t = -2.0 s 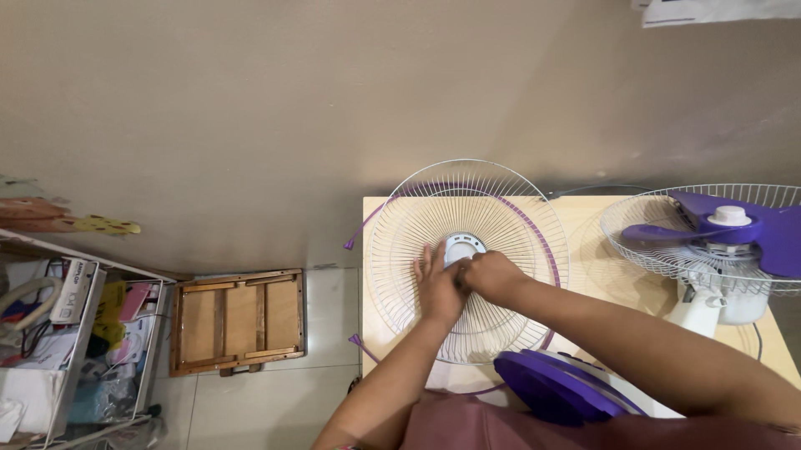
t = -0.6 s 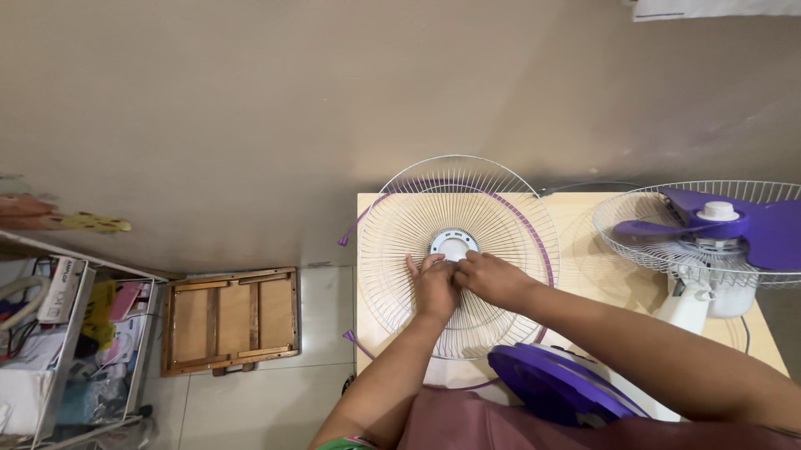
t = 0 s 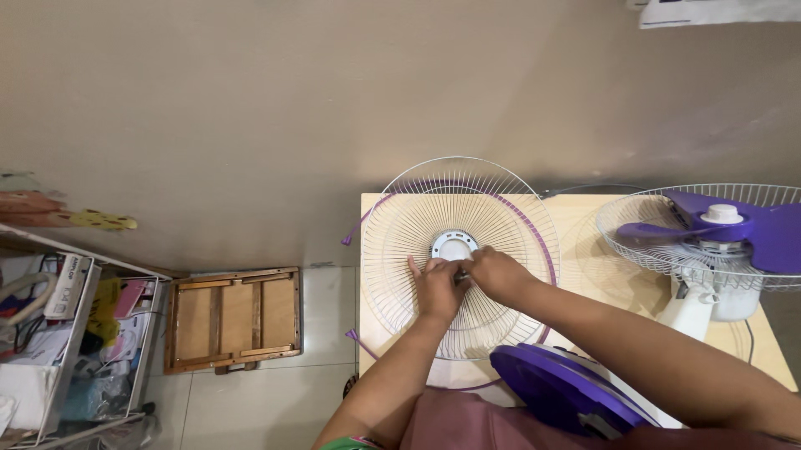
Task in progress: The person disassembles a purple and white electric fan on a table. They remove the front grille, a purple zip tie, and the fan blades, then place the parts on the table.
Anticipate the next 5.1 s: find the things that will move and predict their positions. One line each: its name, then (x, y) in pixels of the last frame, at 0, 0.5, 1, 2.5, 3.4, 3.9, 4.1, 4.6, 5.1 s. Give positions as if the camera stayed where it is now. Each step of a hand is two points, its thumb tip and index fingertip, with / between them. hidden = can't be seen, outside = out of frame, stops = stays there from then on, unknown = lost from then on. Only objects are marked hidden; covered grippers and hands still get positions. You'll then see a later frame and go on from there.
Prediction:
right hand: (474, 281)/(469, 268) (466, 269)/(483, 265) (473, 286)/(468, 285) (466, 275)/(467, 273) (478, 275)/(469, 272) (465, 275)/(460, 254) (470, 263)/(480, 264) (466, 280)/(460, 272) (486, 277)/(471, 268)

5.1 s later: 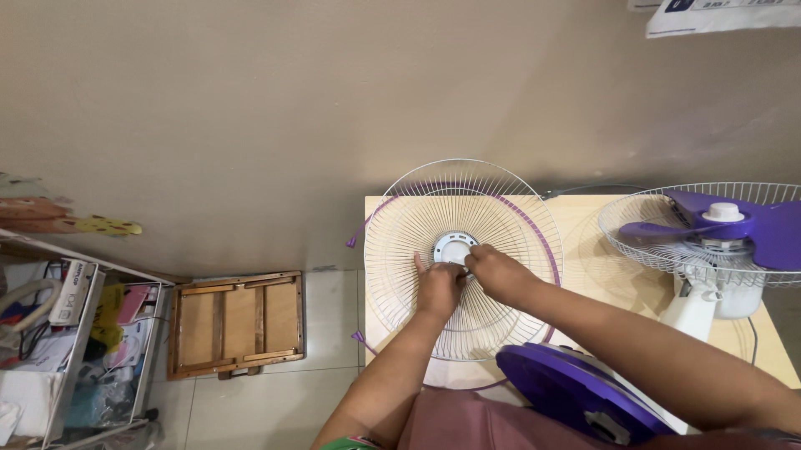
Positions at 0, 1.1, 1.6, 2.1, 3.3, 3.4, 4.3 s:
purple and white electric fan: (693, 304) (693, 304) (693, 304) (693, 304) (693, 304) (693, 304) (706, 324)
small blue screwdriver: (467, 274) (489, 249) (502, 247) (497, 247) (676, 243) (707, 283) (710, 353)
left hand: (466, 280)/(464, 279) (454, 255)/(459, 240) (468, 291)/(459, 269) (457, 298)/(452, 275) (518, 290)/(517, 272) (562, 310)/(563, 297) (632, 436)/(626, 428)
right hand: (488, 278)/(473, 269) (490, 253)/(489, 247) (508, 249)/(504, 253) (497, 252)/(497, 245) (662, 242)/(680, 238) (678, 271)/(697, 276) (673, 341)/(696, 366)

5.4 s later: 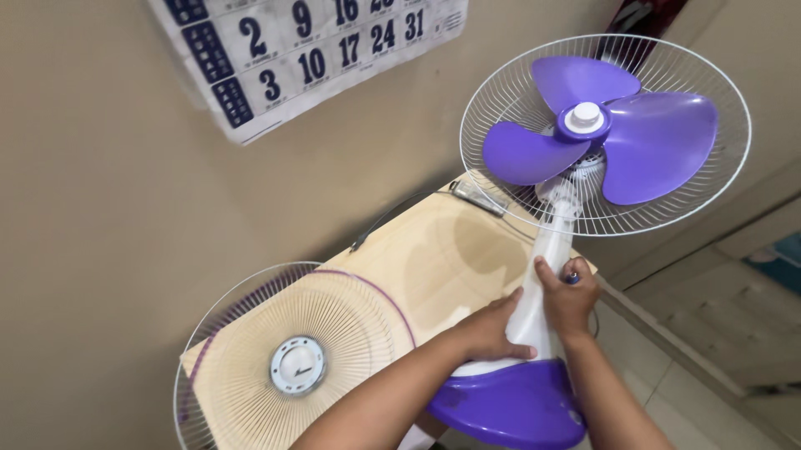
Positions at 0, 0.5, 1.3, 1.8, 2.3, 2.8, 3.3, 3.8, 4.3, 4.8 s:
purple and white electric fan: (556, 235) (567, 193) (542, 190) (539, 191) (544, 204) (491, 270) stops
small blue screwdriver: (572, 278) (567, 240) (532, 225) (531, 226) (460, 274) (385, 324) (326, 335) (321, 345) (325, 345) (330, 346)
left hand: (532, 357)/(517, 288) (519, 298)/(522, 239) (486, 253)/(497, 223) (482, 251)/(495, 215) (473, 278)/(478, 240) (372, 359)/(364, 340) (333, 367)/(317, 367) (327, 362)/(326, 370) stops
right hand: (540, 259)/(561, 281) (541, 220)/(559, 238) (517, 205)/(529, 204) (512, 213)/(522, 214) (518, 241)/(540, 249) (374, 335)/(392, 333) (327, 337)/(332, 331) (329, 343)/(324, 339) (327, 350)/(325, 344) (325, 364)/(323, 355)

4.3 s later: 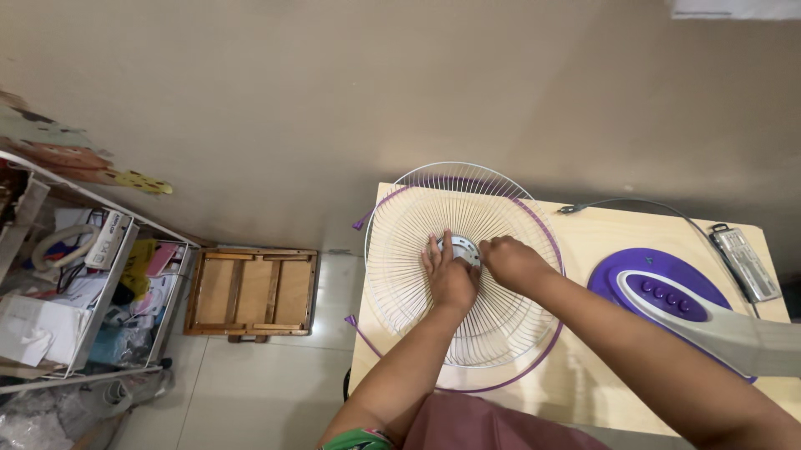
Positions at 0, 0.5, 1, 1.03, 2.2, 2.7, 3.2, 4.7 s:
white wire front fan grille: (456, 256) (455, 257) (458, 259) (458, 259) (458, 260) (458, 260) (463, 258) (461, 276)
left hand: (478, 270)/(470, 272) (473, 267)/(467, 274) (479, 272)/(470, 274) (479, 272)/(470, 275) (476, 275)/(467, 279) (478, 274)/(471, 276) (478, 272)/(472, 272) (481, 259)/(485, 249)
right hand: (490, 259)/(489, 253) (478, 268)/(481, 259) (494, 253)/(497, 250) (495, 255)/(500, 252) (497, 261)/(497, 261) (496, 251)/(497, 249) (489, 272)/(487, 261) (485, 242)/(495, 245)

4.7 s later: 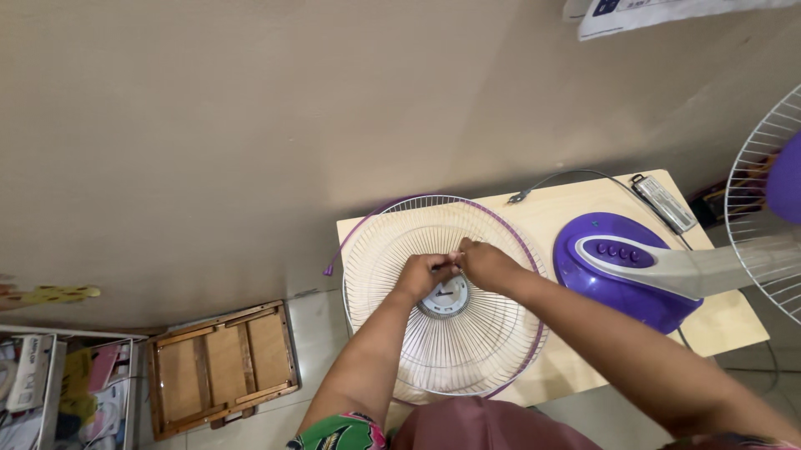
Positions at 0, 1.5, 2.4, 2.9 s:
left hand: (455, 271)/(455, 260) (456, 284)/(452, 273) (450, 268)/(451, 261) (458, 287)/(455, 271)
right hand: (455, 254)/(464, 254) (463, 280)/(447, 267) (461, 287)/(450, 279) (461, 282)/(458, 271)

